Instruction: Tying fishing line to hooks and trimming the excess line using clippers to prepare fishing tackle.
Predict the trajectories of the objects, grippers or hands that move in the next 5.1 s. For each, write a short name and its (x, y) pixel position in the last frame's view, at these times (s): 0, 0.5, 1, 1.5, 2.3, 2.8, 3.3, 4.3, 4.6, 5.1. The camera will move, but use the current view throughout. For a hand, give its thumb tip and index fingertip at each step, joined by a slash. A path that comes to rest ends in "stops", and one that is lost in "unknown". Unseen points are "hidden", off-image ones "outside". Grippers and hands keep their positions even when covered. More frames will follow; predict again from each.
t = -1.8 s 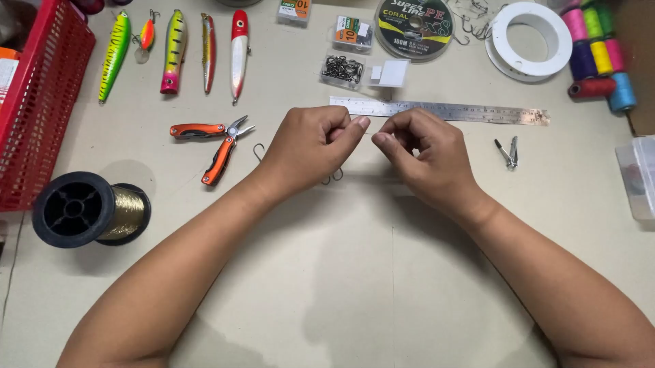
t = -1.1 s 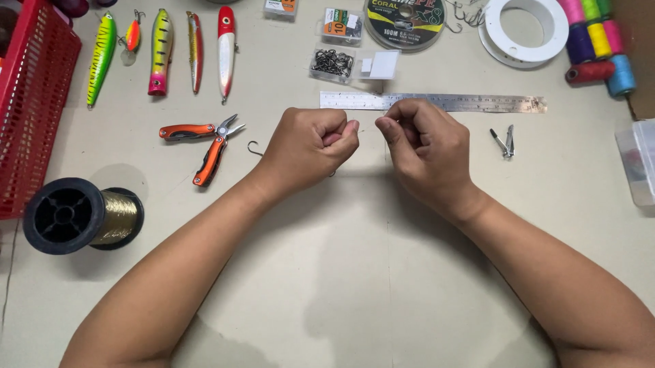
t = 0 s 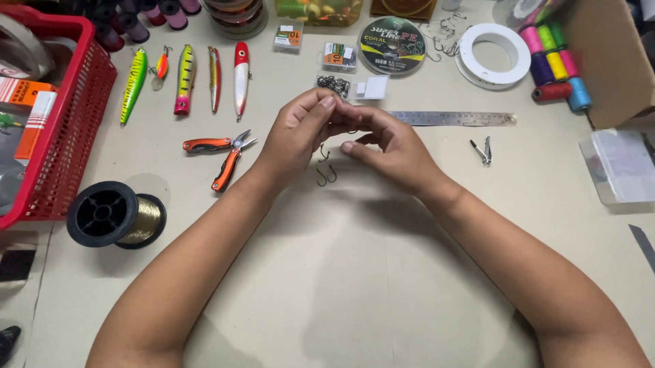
thin fishing line with hooks tied on: (332, 138) (350, 128) (355, 131) (383, 141) (426, 129) (364, 140) (392, 160) (379, 128) (379, 126) (377, 113)
left hand: (330, 99)/(344, 109) (347, 108)/(363, 113) (362, 123)/(375, 127) (354, 146)/(367, 148) (347, 124)/(347, 137) (301, 131)/(308, 122) (379, 159)/(363, 139) (343, 124)/(342, 125) (342, 124)/(340, 126) (339, 117)/(333, 128)
right hand: (340, 148)/(340, 110) (361, 130)/(341, 131) (346, 142)/(346, 117) (411, 104)/(397, 103) (479, 138)/(474, 136) (403, 150)/(397, 142) (399, 156)/(394, 128) (413, 134)/(405, 135) (416, 131)/(408, 129) (413, 114)/(409, 117)

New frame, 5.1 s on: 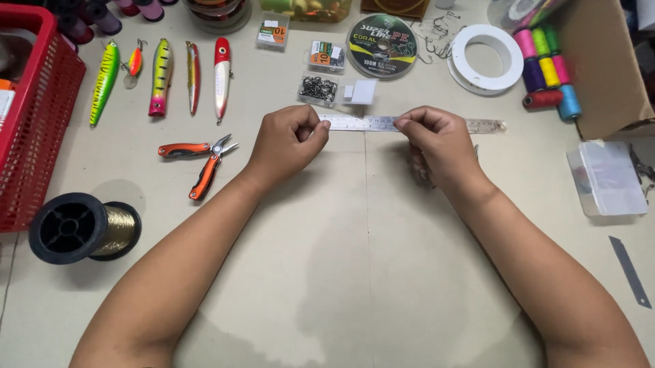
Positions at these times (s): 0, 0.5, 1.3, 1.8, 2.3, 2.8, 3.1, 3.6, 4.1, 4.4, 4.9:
thin fishing line with hooks tied on: (362, 123) (358, 145) (365, 162) (368, 149) (368, 155) (366, 163) (365, 164) (362, 151) stops
left hand: (322, 125)/(317, 137) (338, 123)/(344, 130) (360, 162)/(364, 169) (359, 145)/(362, 150) (358, 149)/(364, 153) (360, 163)/(366, 158) (355, 163)/(363, 160) (349, 150)/(354, 153) (354, 149)/(358, 154) (354, 148)/(358, 151) (358, 154)/(361, 155)
right hand: (399, 127)/(395, 129) (374, 152)/(370, 150) (371, 154)/(368, 151) (374, 155)/(372, 148) (376, 152)/(372, 156) (368, 159)/(368, 165) (367, 158)/(367, 166) (379, 146)/(374, 130) (369, 155)/(361, 137) (374, 153)/(366, 144) (374, 147)/(371, 146)

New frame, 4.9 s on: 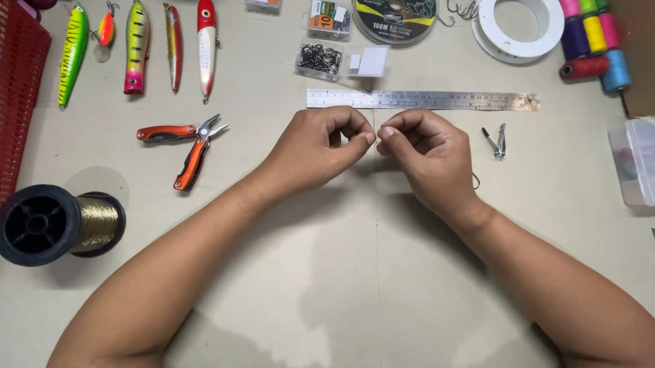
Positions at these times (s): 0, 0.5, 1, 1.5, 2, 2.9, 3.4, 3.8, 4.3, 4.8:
left hand: (367, 138)/(370, 139) (363, 136)/(371, 140) (360, 135)/(368, 139) (362, 130)/(370, 130) (363, 134)/(373, 139) (372, 136)/(386, 127) (370, 134)/(378, 131) (371, 139)/(382, 133) (373, 135)/(377, 129) (369, 144)/(376, 144)

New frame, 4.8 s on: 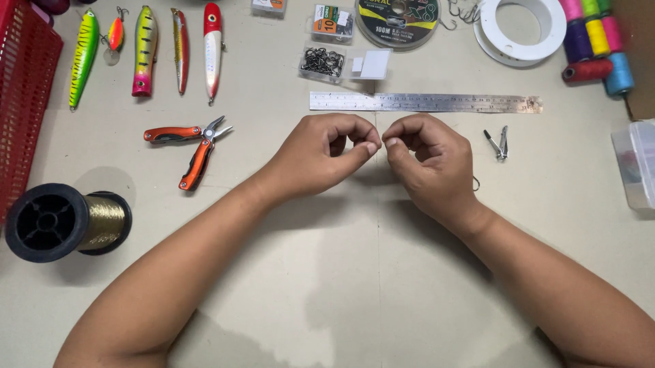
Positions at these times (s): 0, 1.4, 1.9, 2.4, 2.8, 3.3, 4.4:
right hand: (393, 138)/(388, 135) (377, 145)/(378, 143) (386, 140)/(378, 140) (387, 134)/(378, 136) (387, 133)/(379, 136) (393, 129)/(383, 133) (388, 136)/(388, 131)

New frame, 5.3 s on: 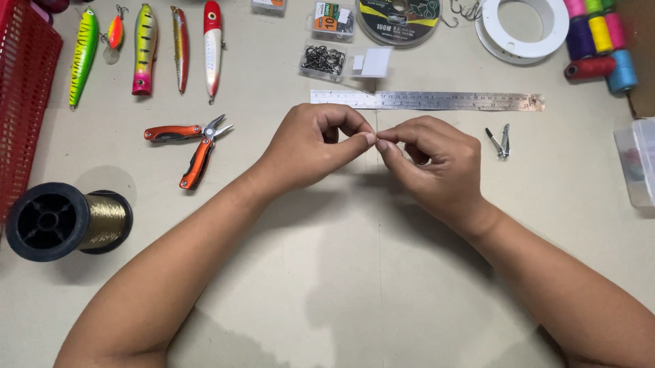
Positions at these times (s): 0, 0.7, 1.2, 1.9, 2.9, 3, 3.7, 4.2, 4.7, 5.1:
left hand: (365, 137)/(371, 139) (371, 142)/(377, 144) (366, 141)/(372, 142) (374, 137)/(385, 131) (370, 137)/(378, 136) (366, 139)/(375, 139) (368, 135)/(378, 136) (371, 137)/(378, 134) (376, 138)/(384, 131) (377, 139)/(385, 134)
right hand: (386, 139)/(380, 133) (398, 133)/(392, 132) (390, 136)/(381, 134) (394, 133)/(385, 135) (393, 134)/(384, 131) (393, 137)/(384, 134) (395, 140)/(385, 139) (388, 138)/(388, 138) stops

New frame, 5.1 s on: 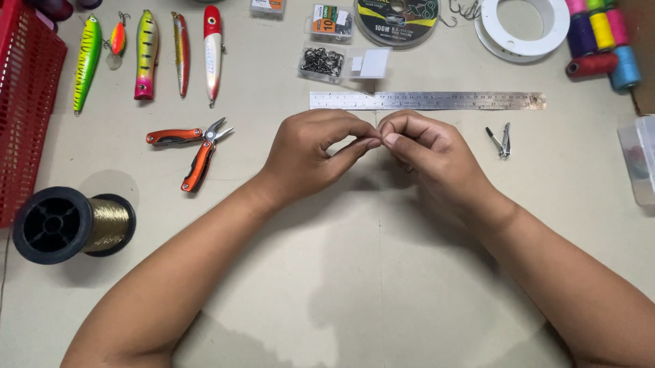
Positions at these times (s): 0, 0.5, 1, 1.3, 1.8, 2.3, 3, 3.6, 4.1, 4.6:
left hand: (373, 139)/(381, 134) (368, 139)/(374, 133) (371, 146)/(378, 140) (371, 146)/(375, 140) (365, 142)/(368, 137) (359, 137)/(365, 135) (363, 139)/(368, 133) (371, 150)/(380, 148) (372, 153)/(378, 153) (362, 142)/(370, 142)
right hand: (387, 136)/(380, 144) (387, 131)/(379, 137) (382, 131)/(374, 128) (386, 129)/(380, 131) (390, 129)/(382, 129) (385, 144)/(380, 136) (382, 139)/(384, 129) (387, 151)/(385, 150) (404, 144)/(403, 146) (402, 130)/(397, 128)

